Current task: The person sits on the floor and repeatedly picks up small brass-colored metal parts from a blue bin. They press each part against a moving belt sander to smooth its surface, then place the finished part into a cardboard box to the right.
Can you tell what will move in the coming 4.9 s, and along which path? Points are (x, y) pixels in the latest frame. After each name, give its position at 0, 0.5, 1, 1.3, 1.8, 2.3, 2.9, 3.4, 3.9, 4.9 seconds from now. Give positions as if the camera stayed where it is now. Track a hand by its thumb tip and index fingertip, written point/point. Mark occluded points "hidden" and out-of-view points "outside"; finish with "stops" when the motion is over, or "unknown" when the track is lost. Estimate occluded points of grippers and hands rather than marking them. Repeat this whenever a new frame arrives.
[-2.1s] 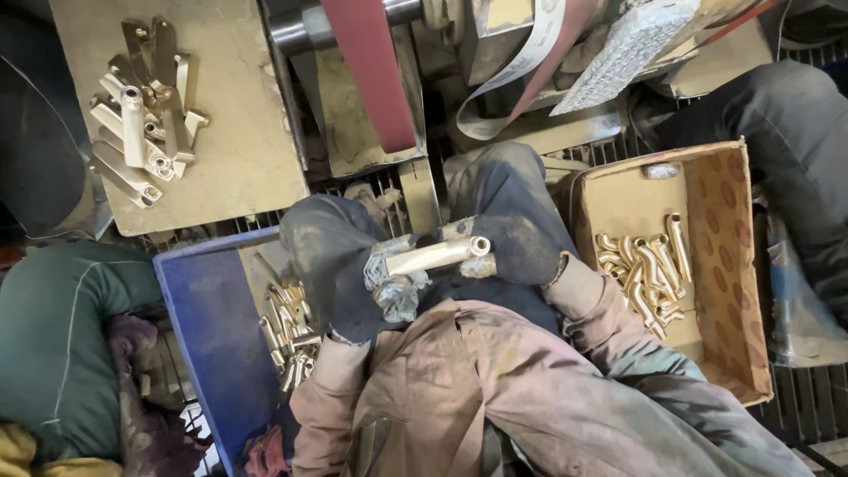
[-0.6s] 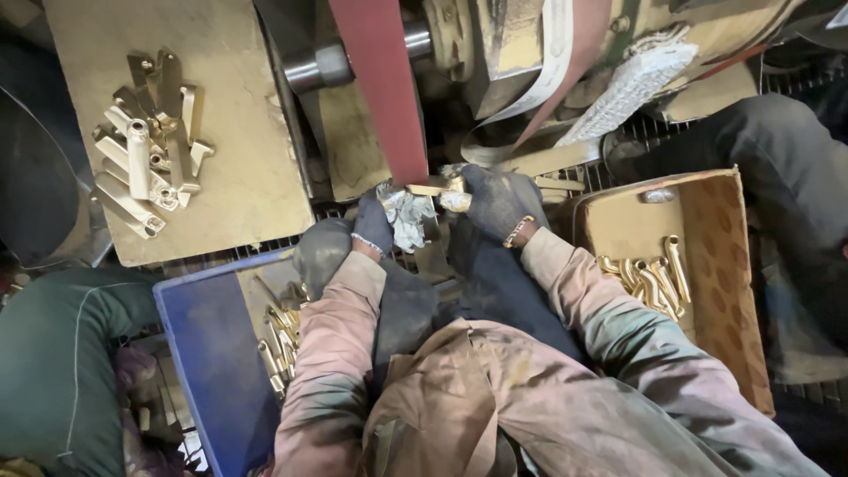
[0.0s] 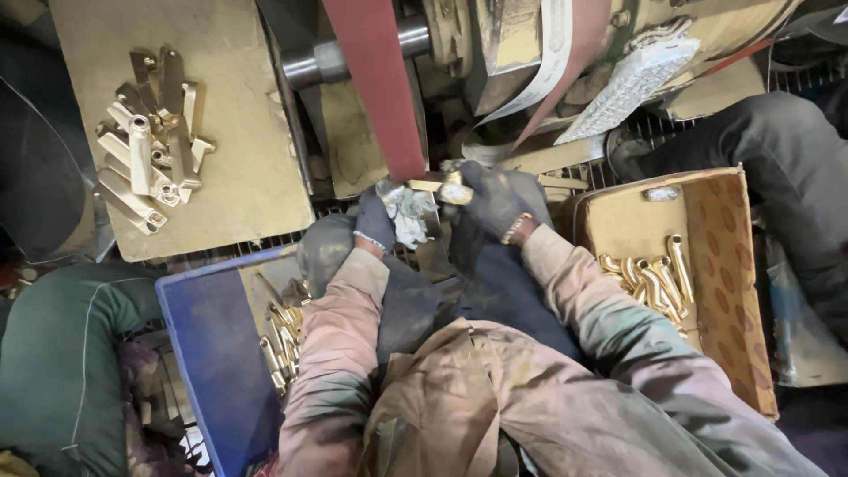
brass faucet spout: (429, 186) (422, 192) (438, 186) (421, 188) (436, 184) (417, 187) (461, 247) (463, 284) (464, 289) (422, 218)
gray cloth rag: (408, 215) (403, 219) (419, 215) (409, 217) (420, 214) (403, 215) (424, 268) (418, 301) (419, 302) (404, 228)
left hand: (395, 206)/(394, 193) (391, 206)/(387, 195) (401, 209)/(400, 198) (394, 211)/(392, 201) (402, 207)/(401, 197) (391, 209)/(389, 200) (426, 255)/(429, 231) (429, 290)/(431, 257) (434, 299)/(433, 260) (410, 210)/(409, 197)
right hand: (448, 187)/(453, 172) (440, 189)/(439, 186) (462, 188)/(461, 176) (444, 184)/(441, 187) (469, 180)/(465, 178) (441, 179)/(436, 178) (500, 276)/(497, 244) (502, 318)/(496, 273) (487, 322)/(479, 278) (425, 251)/(431, 237)

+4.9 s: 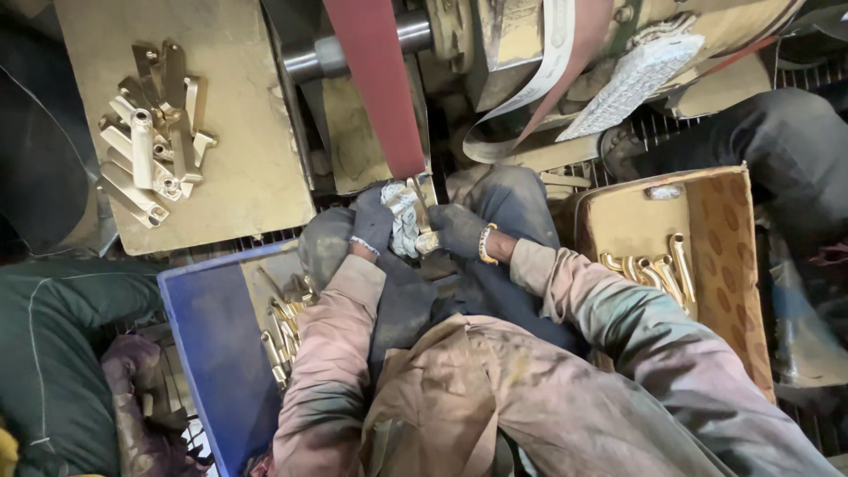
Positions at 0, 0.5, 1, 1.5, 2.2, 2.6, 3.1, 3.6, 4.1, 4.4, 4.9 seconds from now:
brass faucet spout: (419, 209) (420, 215) (411, 251) (256, 304) hidden hidden hidden hidden hidden hidden hidden
gray cloth rag: (401, 220) (400, 226) (391, 267) (297, 316) (334, 336) (326, 337) (298, 314) (279, 285) (220, 160) (180, 168) (185, 162)
left hand: (407, 202)/(406, 189) (405, 204)/(406, 186) (405, 269)/(393, 252) (243, 324)/(221, 312) (326, 340)/(320, 337) (313, 328)/(308, 326) (313, 305)/(297, 294) (285, 283)/(281, 273) (223, 166)/(208, 153) (185, 169)/(171, 166) (195, 164)/(174, 161)
right hand: (422, 243)/(428, 229) (429, 249)/(428, 236) (431, 260)/(426, 241) (428, 269)/(423, 253) (421, 271)/(424, 253) (421, 270)/(416, 253) (424, 269)/(418, 251) (426, 262)/(427, 251) (419, 261)/(414, 248) (416, 259)/(412, 245) (412, 255)/(407, 245)

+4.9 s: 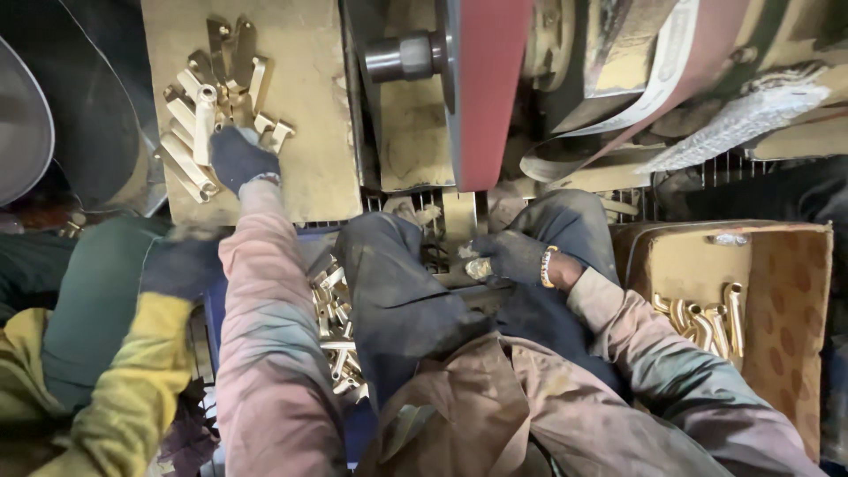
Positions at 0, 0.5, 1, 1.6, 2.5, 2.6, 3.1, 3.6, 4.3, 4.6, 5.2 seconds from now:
brass faucet spout: (244, 117) (277, 197) (502, 268) (489, 310) (482, 284) (475, 268) (454, 195) (452, 195) (493, 270) (500, 303) (505, 294)
gray cloth rag: (250, 136) (283, 249) (455, 317) (467, 330) (446, 322) (439, 306) (427, 224) (429, 221) (456, 312) (460, 338) (468, 323)
left hand: (260, 140)/(241, 134) (272, 231)/(279, 224) (434, 300)/(433, 279) (476, 322)/(482, 299) (439, 292)/(435, 272) (439, 286)/(436, 260) (424, 207)/(426, 188) (423, 198)/(425, 189) (445, 277)/(443, 255) (453, 312)/(456, 296) (463, 300)/(463, 272)
right hand: (471, 272)/(464, 259) (475, 272)/(470, 253) (498, 307)/(477, 281) (508, 340)/(517, 321) (526, 302)/(516, 264) (524, 278)/(514, 254) (498, 195)/(492, 193) (495, 193)/(492, 195) (542, 278)/(540, 244) (552, 327)/(543, 281) (544, 332)/(541, 285)

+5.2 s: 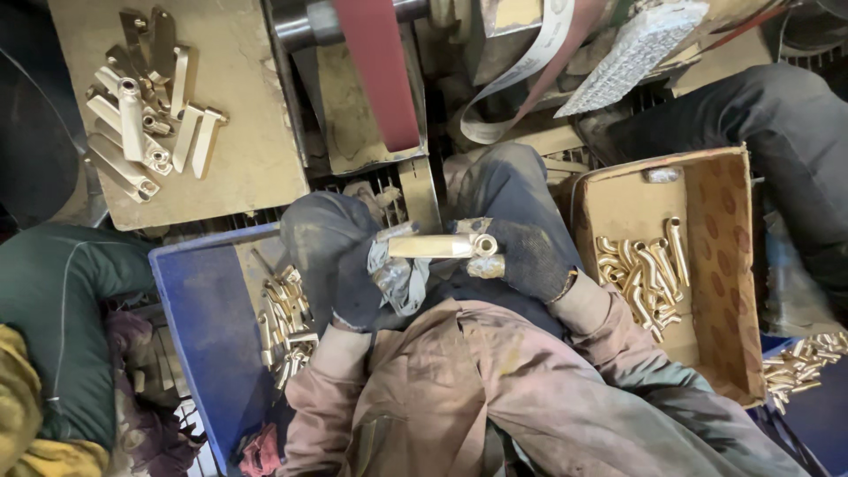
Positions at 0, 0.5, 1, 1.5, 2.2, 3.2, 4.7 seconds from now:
brass faucet spout: (440, 246) (436, 172) (428, 157) (406, 161) (417, 160) (403, 161) (443, 203)
gray cloth rag: (399, 274) (403, 197) (402, 185) (386, 186) (400, 185) (387, 184) (410, 225)
left hand: (391, 252)/(388, 225) (406, 175)/(414, 160) (398, 161)/(403, 153) (374, 166)/(382, 158) (392, 166)/(393, 152) (382, 171)/(380, 157) (411, 203)/(417, 181)
right hand: (471, 269)/(464, 227) (454, 187)/(472, 173) (445, 166)/(461, 151) (418, 162)/(431, 146) (434, 156)/(439, 156) (419, 153)/(418, 156) (481, 226)/(476, 210)

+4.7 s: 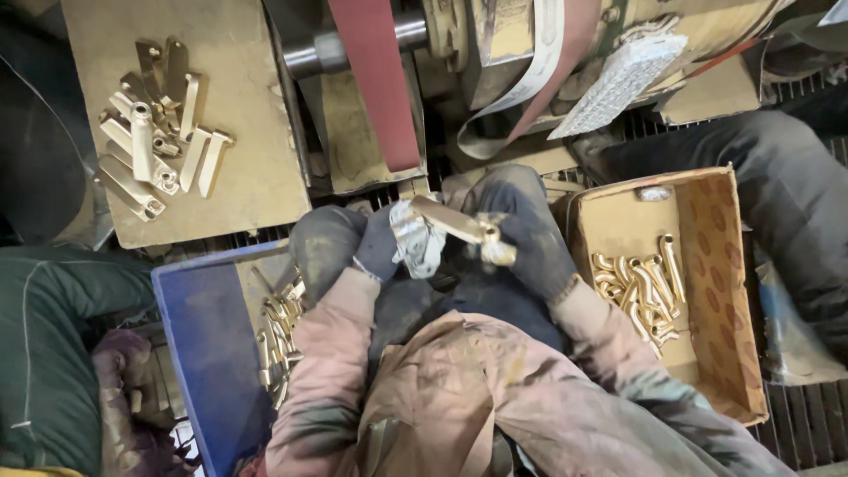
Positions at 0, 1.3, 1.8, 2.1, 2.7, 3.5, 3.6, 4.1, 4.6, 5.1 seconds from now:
brass faucet spout: (450, 220) (453, 260) (430, 193) (421, 178) (412, 181) (414, 204) (414, 205) (414, 205) (423, 226) (397, 237)
gray cloth rag: (417, 241) (414, 278) (404, 219) (400, 206) (397, 210) (397, 215) (397, 216) (398, 214) (403, 235) (373, 252)
left hand: (418, 219)/(424, 198) (419, 267)/(422, 233) (397, 195)/(402, 189) (394, 180)/(398, 177) (394, 189)/(397, 182) (399, 199)/(402, 189) (400, 198)/(403, 191) (400, 192)/(404, 183) (409, 229)/(405, 204) (358, 234)/(358, 217)
right hand: (488, 242)/(483, 226) (487, 297)/(481, 249) (460, 200)/(460, 207) (446, 173)/(442, 178) (438, 188)/(440, 194) (423, 232)/(422, 216) (422, 231)/(422, 216) (432, 229)/(431, 224) (427, 241)/(424, 225) (429, 260)/(419, 235)

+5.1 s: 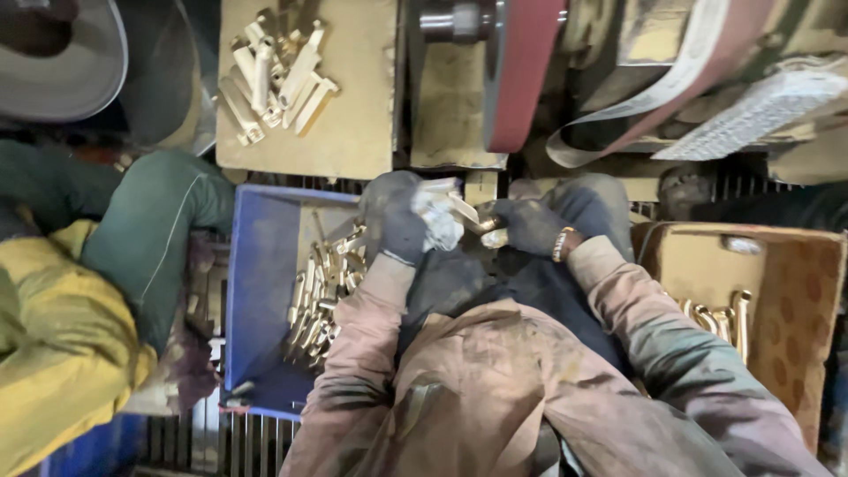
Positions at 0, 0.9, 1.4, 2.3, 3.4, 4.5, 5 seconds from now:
brass faucet spout: (315, 105) (315, 105) (315, 105) (315, 105) (322, 95) (391, 252) (511, 268)
gray cloth rag: (436, 217) (370, 237) (388, 233) (284, 128) (276, 136) (371, 286) (452, 296)
left hand: (428, 196)/(432, 181) (357, 229)/(352, 209) (401, 244)/(371, 205) (291, 132)/(283, 127) (316, 121)/(313, 111) (376, 253)/(386, 237) (489, 306)/(501, 292)
right hand: (487, 240)/(483, 214) (550, 254)/(541, 235) (573, 227)/(555, 208) (553, 210)/(539, 195) (542, 215)/(529, 204) (518, 255)/(513, 212) (528, 253)/(515, 228)

